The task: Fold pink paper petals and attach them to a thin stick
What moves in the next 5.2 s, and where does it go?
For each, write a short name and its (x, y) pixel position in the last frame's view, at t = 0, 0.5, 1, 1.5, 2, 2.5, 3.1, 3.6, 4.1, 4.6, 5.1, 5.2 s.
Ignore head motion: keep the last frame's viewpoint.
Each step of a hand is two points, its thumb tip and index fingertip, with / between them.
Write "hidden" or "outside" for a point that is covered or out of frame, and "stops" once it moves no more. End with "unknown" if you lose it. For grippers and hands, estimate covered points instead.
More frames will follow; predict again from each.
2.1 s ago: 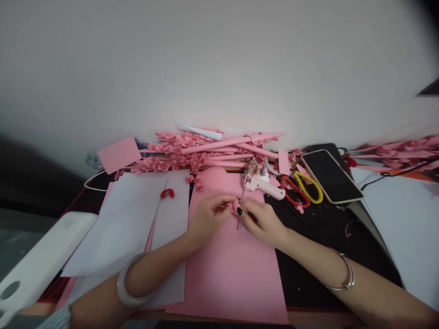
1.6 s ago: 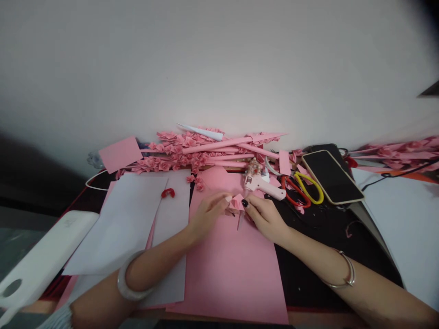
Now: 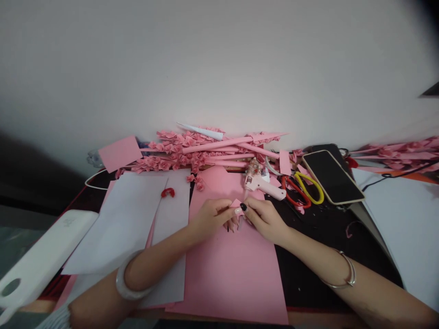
small folded pink paper petal: (236, 207) (237, 208) (236, 203) (236, 203) (235, 203) (236, 208) (238, 210) (238, 208) (237, 212) (238, 215) (241, 213) (242, 215)
left hand: (241, 208)/(239, 222) (241, 205)/(242, 221) (237, 202)/(241, 209) (237, 204)/(241, 211) (238, 204)/(242, 211) (239, 206)/(245, 212) (242, 207)/(244, 218) (241, 207)/(246, 213) (245, 209)/(244, 220) (244, 213)/(243, 223) (241, 212)/(244, 223) (241, 215)/(242, 228)
right hand: (243, 208)/(248, 220) (243, 207)/(251, 220) (243, 206)/(245, 203) (239, 209)/(244, 206) (241, 206)/(244, 206) (243, 202)/(247, 207) (243, 203)/(248, 208) (246, 198)/(247, 206) (241, 204)/(249, 214) (241, 205)/(249, 218) (245, 201)/(249, 211) (244, 202)/(249, 211)

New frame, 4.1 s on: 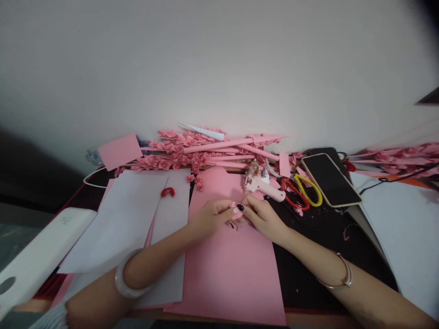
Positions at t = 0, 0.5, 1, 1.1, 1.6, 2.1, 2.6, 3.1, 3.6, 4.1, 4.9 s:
small folded pink paper petal: (237, 213) (238, 215) (241, 214) (242, 216) (238, 204) (237, 202) (236, 201) (235, 200) (237, 204) stops
left hand: (246, 210)/(244, 221) (244, 214)/(243, 224) (241, 213)/(243, 224) (241, 216)/(241, 229) (237, 205)/(241, 212) (238, 206)/(241, 210) (237, 203)/(239, 209) (238, 203)/(238, 209) (239, 207)/(239, 212) (242, 210)/(237, 217) (233, 195)/(237, 202)
right hand: (241, 205)/(249, 215) (242, 206)/(249, 219) (245, 202)/(249, 212) (244, 203)/(249, 212) (245, 201)/(246, 203) (246, 204)/(251, 211) (245, 207)/(247, 213) (244, 206)/(243, 211) (243, 204)/(250, 215) (243, 206)/(249, 218) (242, 207)/(242, 209)

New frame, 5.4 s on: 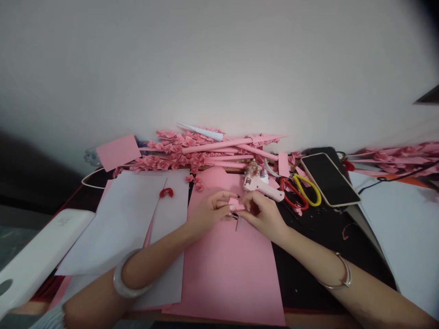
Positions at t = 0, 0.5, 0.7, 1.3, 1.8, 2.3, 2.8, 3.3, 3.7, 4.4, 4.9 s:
small folded pink paper petal: (235, 205) (234, 206) (234, 208) (234, 206) (235, 209) (235, 212) (234, 210) (235, 210) (235, 211) (241, 215) (237, 205)
left hand: (239, 207)/(238, 198) (238, 209)/(239, 200) (238, 209)/(239, 200) (237, 210)/(239, 202) (238, 209)/(239, 201) (238, 209)/(238, 199) (237, 209)/(237, 200) (239, 210)/(237, 206) (239, 210)/(237, 207) (240, 214)/(242, 221) (237, 204)/(240, 207)
right hand: (237, 211)/(244, 207) (241, 205)/(243, 209) (242, 203)/(244, 208) (237, 208)/(243, 209) (241, 203)/(244, 207) (242, 205)/(244, 209) (239, 206)/(245, 211) (238, 208)/(245, 213) (243, 206)/(247, 215) (245, 201)/(246, 203) (242, 204)/(247, 208)

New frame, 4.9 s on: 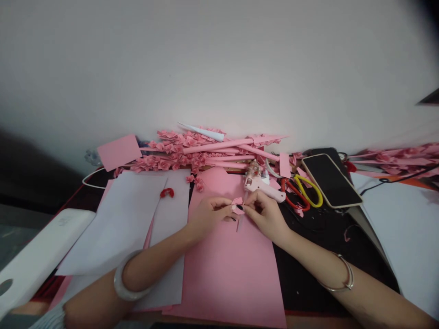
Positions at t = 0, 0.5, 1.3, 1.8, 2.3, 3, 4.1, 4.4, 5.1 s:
left hand: (238, 205)/(241, 208) (237, 206)/(241, 205) (237, 205)/(239, 206) (238, 206)/(238, 206) (237, 207)/(238, 215) (243, 212)/(240, 210) (238, 211)/(239, 216) (238, 213)/(239, 220) (239, 217)/(239, 223)
right hand: (242, 205)/(247, 208) (242, 205)/(247, 205) (241, 209)/(244, 213) (243, 204)/(249, 213) (244, 206)/(248, 218) (243, 205)/(247, 214) (244, 211)/(237, 209) (244, 214)/(236, 212) (242, 214)/(232, 211)

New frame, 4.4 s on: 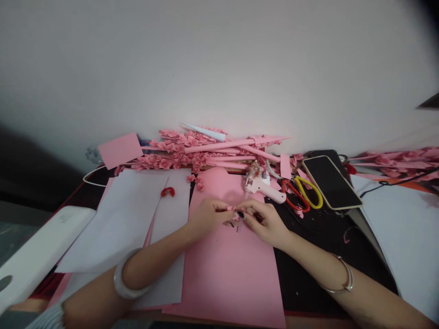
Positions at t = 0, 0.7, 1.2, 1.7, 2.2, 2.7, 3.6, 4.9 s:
small folded pink paper petal: (233, 212) (232, 211) (233, 211) (231, 217) (236, 223) (235, 222) (236, 208) (235, 206)
left hand: (238, 213)/(239, 220) (240, 217)/(240, 223) (238, 219)/(237, 226) (238, 224)/(238, 231) (241, 230)/(243, 238) (243, 234)/(241, 240) (236, 205)/(237, 205) (239, 204)/(238, 202)
right hand: (244, 215)/(236, 212) (242, 214)/(233, 211) (243, 220)/(229, 207) (244, 222)/(230, 217) (240, 216)/(240, 219) (237, 221)/(243, 232) (247, 208)/(237, 207) (241, 212)/(245, 208)

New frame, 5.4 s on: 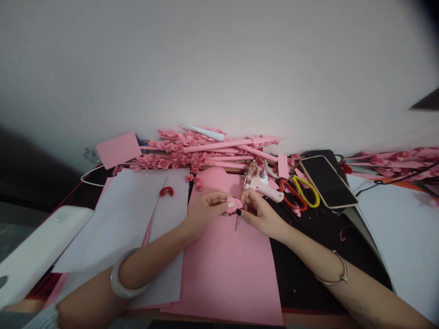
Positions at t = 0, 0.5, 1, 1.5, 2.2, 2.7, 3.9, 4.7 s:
left hand: (238, 203)/(237, 202) (239, 205)/(239, 202) (238, 206)/(236, 202) (238, 206)/(235, 203) (236, 206)/(232, 203) (237, 206)/(232, 203) (237, 207)/(242, 205) (238, 219)/(235, 207)
right hand: (239, 211)/(243, 206) (239, 210)/(243, 207) (238, 209)/(243, 207) (238, 210)/(243, 208) (238, 211)/(242, 207) (238, 212)/(241, 209) (236, 208)/(245, 214) (237, 211)/(246, 222)

